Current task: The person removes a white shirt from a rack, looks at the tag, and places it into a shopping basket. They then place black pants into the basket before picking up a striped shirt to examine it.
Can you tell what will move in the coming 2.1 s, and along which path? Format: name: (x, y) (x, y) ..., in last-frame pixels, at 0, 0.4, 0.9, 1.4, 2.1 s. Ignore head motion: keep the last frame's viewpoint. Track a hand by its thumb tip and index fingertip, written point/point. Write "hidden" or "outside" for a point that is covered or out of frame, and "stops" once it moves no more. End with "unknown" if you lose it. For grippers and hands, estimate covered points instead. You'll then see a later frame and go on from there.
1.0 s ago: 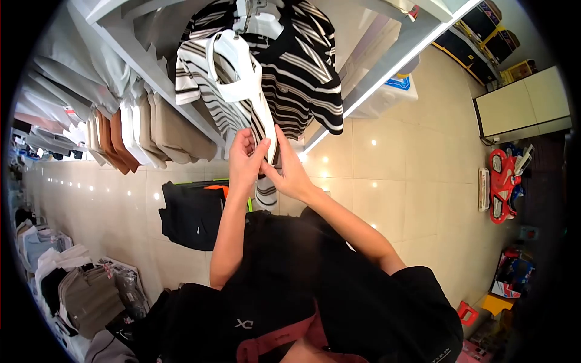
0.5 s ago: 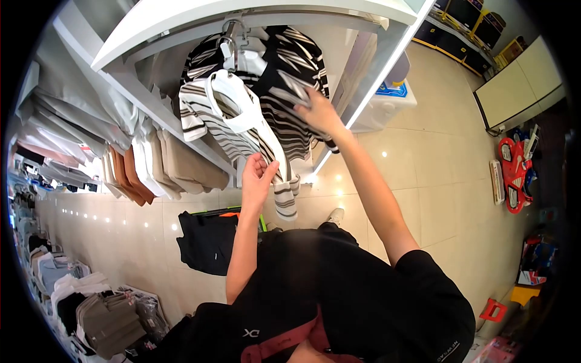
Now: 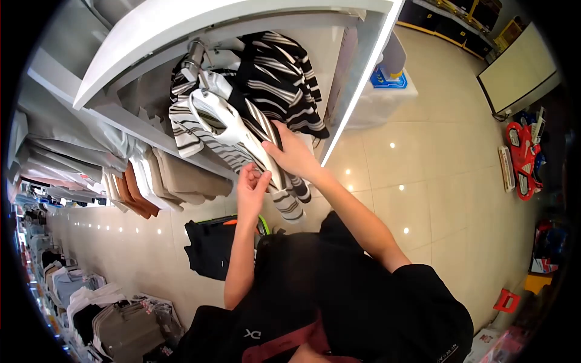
white shirt with dark stripes: (232, 141) (246, 130) (249, 129) (232, 135) (226, 146)
black shirt with white stripes: (263, 125) (273, 110) (267, 90) hidden hidden
left hand: (268, 172)/(259, 165) (290, 167)/(274, 156) (332, 179)/(324, 168) (324, 188)/(315, 178) (256, 112)/(238, 99)
right hand: (267, 143)/(275, 121) (290, 136)/(293, 109) (269, 118)/(270, 74) (257, 109)/(257, 78) (256, 113)/(260, 79)

